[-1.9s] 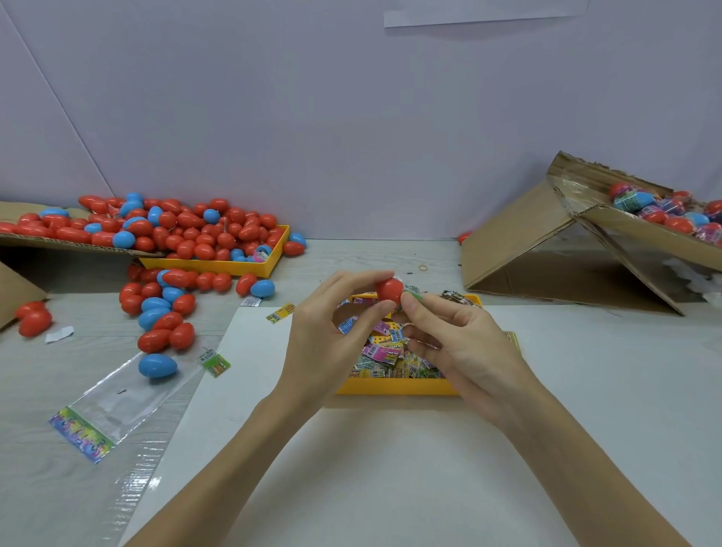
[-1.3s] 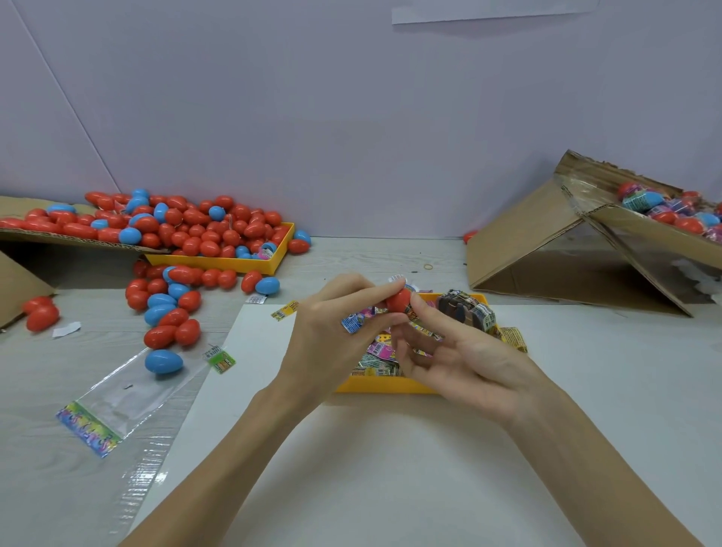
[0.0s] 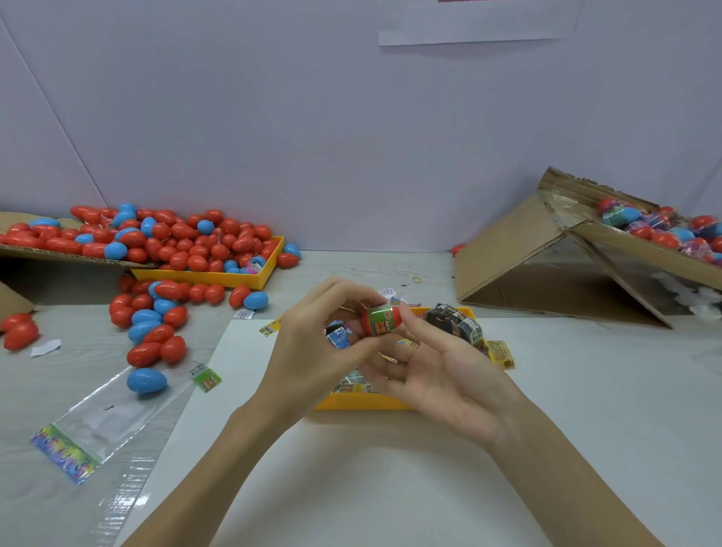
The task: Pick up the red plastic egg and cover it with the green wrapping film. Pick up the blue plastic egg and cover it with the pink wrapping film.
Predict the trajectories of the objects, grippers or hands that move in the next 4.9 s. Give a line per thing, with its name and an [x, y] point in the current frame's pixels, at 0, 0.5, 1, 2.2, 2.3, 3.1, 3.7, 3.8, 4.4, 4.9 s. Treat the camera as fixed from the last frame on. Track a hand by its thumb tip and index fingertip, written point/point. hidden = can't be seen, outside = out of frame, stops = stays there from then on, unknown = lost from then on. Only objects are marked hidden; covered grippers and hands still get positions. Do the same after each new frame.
blue plastic egg: [256, 300] [256, 300] [259, 300] [355, 321] [361, 325] [380, 336] [387, 333] [388, 334] [380, 331] [378, 327]
pink wrapping film: hidden hidden hidden [393, 331] [393, 337] [399, 326] [416, 316] [414, 318] [398, 326] [393, 326]
left hand: [395, 337]/[384, 298] [351, 294]/[353, 292] [270, 325]/[263, 312] [369, 325]/[381, 296] [374, 330]/[378, 294] [388, 330]/[400, 315] [389, 336]/[394, 309] [391, 338]/[394, 308] [387, 331]/[390, 307] [386, 328]/[389, 304]
right hand: [392, 303]/[363, 316] [552, 200]/[487, 214] [428, 298]/[406, 302] [398, 330]/[386, 327] [401, 331]/[386, 326] [398, 326]/[395, 325] [413, 309]/[410, 323] [411, 311]/[407, 322] [403, 315]/[392, 317] [400, 315]/[393, 314]

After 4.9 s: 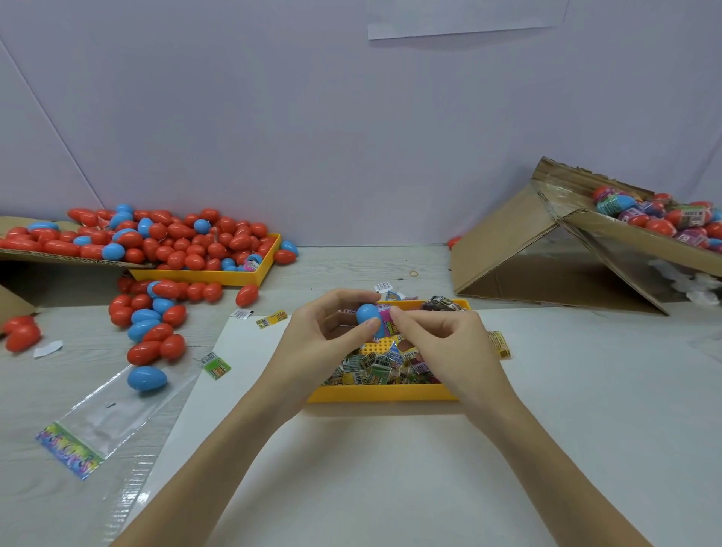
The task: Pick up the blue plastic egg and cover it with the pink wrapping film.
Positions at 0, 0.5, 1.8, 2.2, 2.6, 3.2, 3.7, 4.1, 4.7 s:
blue plastic egg: [370, 319] [376, 306] [374, 307] [373, 309] [370, 307] [372, 305] [379, 310] [385, 310] [379, 315]
pink wrapping film: [386, 319] [395, 301] [398, 314] [391, 315] [388, 313] [389, 310] [392, 317] [393, 316] [383, 317]
left hand: [379, 321]/[381, 297] [388, 327]/[368, 300] [372, 313]/[378, 284] [371, 314]/[378, 286] [370, 313]/[373, 287] [378, 318]/[371, 291] [378, 324]/[370, 291] [375, 320]/[373, 295] [371, 326]/[368, 304]
right hand: [393, 308]/[386, 307] [392, 306]/[387, 300] [404, 310]/[399, 318] [400, 308]/[390, 319] [395, 309]/[383, 320] [398, 302]/[381, 320] [392, 303]/[368, 320] [394, 300]/[373, 316] [394, 309]/[376, 312]

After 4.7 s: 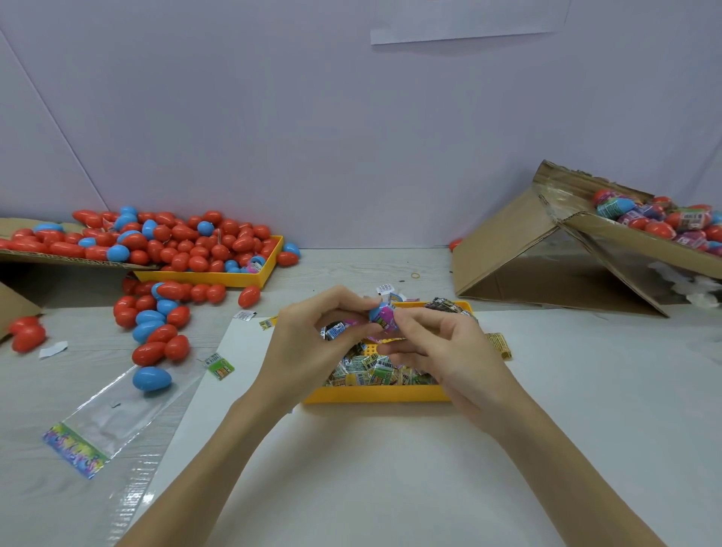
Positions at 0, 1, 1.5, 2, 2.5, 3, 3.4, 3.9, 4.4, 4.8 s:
blue plastic egg: [382, 316] [387, 307] [390, 308] [390, 306] [388, 305] [388, 305] [385, 302] [377, 309] [369, 309] [381, 315]
pink wrapping film: [386, 318] [387, 305] [391, 307] [389, 306] [386, 306] [387, 305] [389, 302] [385, 310] [382, 308] [399, 314]
left hand: [375, 327]/[371, 306] [373, 303]/[369, 297] [382, 316]/[380, 313] [376, 303]/[376, 285] [369, 296]/[378, 291] [368, 298]/[377, 290] [379, 300]/[383, 283] [383, 319]/[376, 289] [389, 319]/[370, 294] [398, 332]/[383, 296]
right hand: [397, 311]/[379, 313] [381, 319]/[387, 294] [391, 323]/[394, 294] [391, 316]/[387, 294] [393, 315]/[389, 288] [390, 315]/[388, 290] [400, 306]/[390, 282] [402, 312]/[380, 294] [398, 313]/[381, 303] [410, 304]/[394, 295]

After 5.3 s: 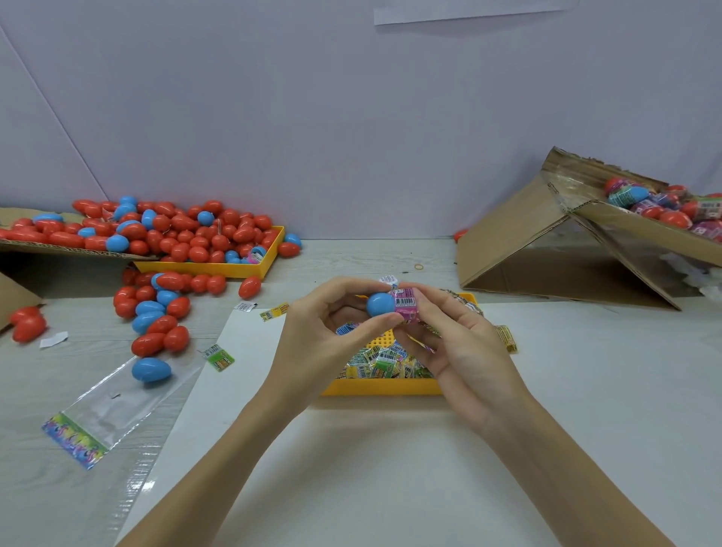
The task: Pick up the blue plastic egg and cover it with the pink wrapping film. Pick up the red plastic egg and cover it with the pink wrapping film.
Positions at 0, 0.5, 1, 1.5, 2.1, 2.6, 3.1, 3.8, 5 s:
blue plastic egg: [384, 306] [383, 307] [382, 300] [384, 300] [385, 308] [395, 312] [637, 144] [705, 191] [705, 191]
pink wrapping film: [406, 303] [403, 306] [399, 303] [402, 299] [400, 313] [392, 309] [642, 145] hidden hidden
red plastic egg: [249, 288] [249, 288] [249, 288] [249, 288] [249, 288] [249, 288] [249, 288] [249, 282] [266, 280]
left hand: [395, 317]/[386, 286] [392, 316]/[387, 289] [390, 318]/[385, 271] [389, 315]/[386, 263] [389, 317]/[394, 267] [379, 310]/[394, 276] [343, 285]/[363, 276] [262, 305]/[257, 296] [281, 283]/[263, 274]
right hand: [413, 294]/[400, 284] [414, 296]/[396, 285] [411, 300]/[399, 289] [400, 305]/[387, 297] [396, 301]/[375, 310] [398, 295]/[371, 310] [569, 199]/[511, 193] [427, 286]/[403, 288] [371, 337]/[364, 337]

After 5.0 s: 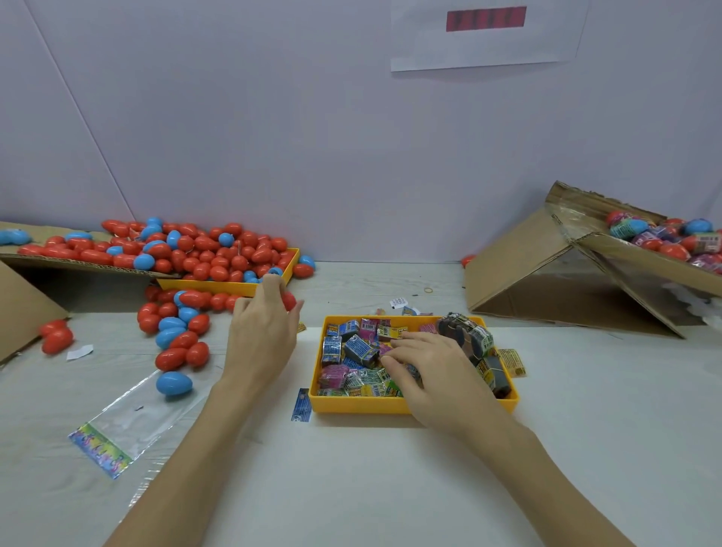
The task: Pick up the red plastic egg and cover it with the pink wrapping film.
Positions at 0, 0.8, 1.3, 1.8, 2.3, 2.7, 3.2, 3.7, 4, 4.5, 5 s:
red plastic egg: [287, 300] [347, 304] [388, 328] [399, 343] [400, 336] [398, 337] [393, 334] [396, 329] [404, 321] [405, 328] [417, 332]
pink wrapping film: hidden [414, 335] [420, 329] [421, 329] [429, 329] [418, 336] [411, 333] [410, 332] [418, 321] [417, 334] [419, 335]
left hand: [299, 303]/[283, 294] [350, 317]/[358, 284] [388, 329]/[390, 312] [402, 341]/[412, 327] [401, 339]/[405, 317] [394, 337]/[404, 319] [388, 326]/[401, 313] [396, 330]/[401, 310] [406, 339]/[404, 303] [402, 335]/[399, 297] [396, 331]/[410, 306]
right hand: [385, 356]/[378, 356] [415, 335]/[417, 319] [411, 328]/[413, 326] [414, 330]/[410, 330] [425, 322]/[420, 329] [416, 326]/[412, 338] [419, 322]/[401, 340] [412, 327]/[401, 345] [412, 327]/[401, 326] [414, 322]/[388, 336] [415, 322]/[392, 334]

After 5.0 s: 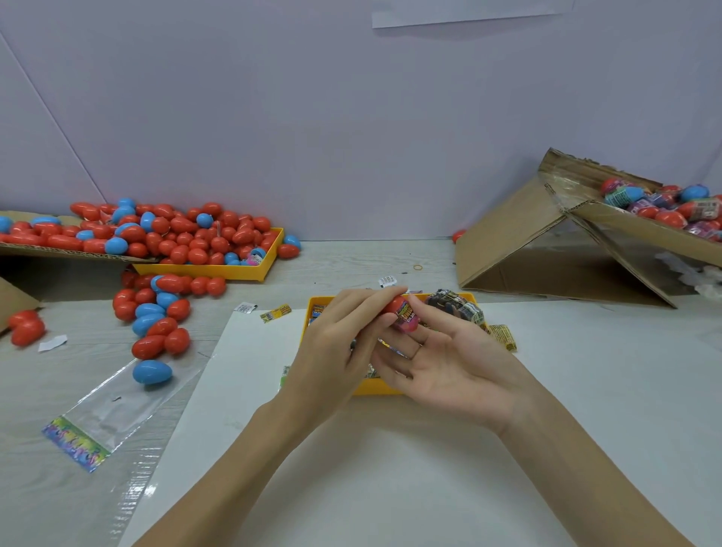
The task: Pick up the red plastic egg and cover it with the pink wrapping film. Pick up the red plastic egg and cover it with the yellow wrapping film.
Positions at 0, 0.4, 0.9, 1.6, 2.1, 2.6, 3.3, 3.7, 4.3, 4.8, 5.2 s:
red plastic egg: [400, 311] [400, 311] [485, 216] hidden hidden hidden hidden hidden hidden hidden hidden
pink wrapping film: [405, 314] [402, 311] [486, 221] hidden hidden hidden hidden hidden hidden hidden hidden
red plastic egg: [178, 310] [178, 310] [178, 310] hidden hidden [353, 296] [393, 319] [367, 304] [369, 318] [363, 322] [357, 320]
yellow wrapping film: hidden hidden hidden hidden hidden hidden hidden hidden [403, 318] [388, 322] [399, 313]
clear plastic bag with colorful header: [115, 411] [115, 411] [115, 411] [104, 420] [97, 420] [114, 410] stops
left hand: [382, 311]/[396, 283] [390, 315]/[395, 280] [349, 283]/[359, 260] [225, 307]/[207, 298] [196, 314]/[191, 307] [363, 307]/[359, 269] [407, 332]/[399, 298] [384, 316]/[379, 293] [362, 301]/[386, 312] [396, 333]/[390, 318] [396, 317]/[388, 319]
right hand: [401, 300]/[377, 314] [400, 292]/[372, 314] [493, 226]/[444, 228] [444, 276]/[424, 270] [434, 286]/[414, 282] [420, 290]/[397, 289] [395, 305]/[390, 314] [414, 324]/[404, 319] [414, 311]/[406, 322] [396, 320]/[387, 316] [400, 313]/[404, 282]

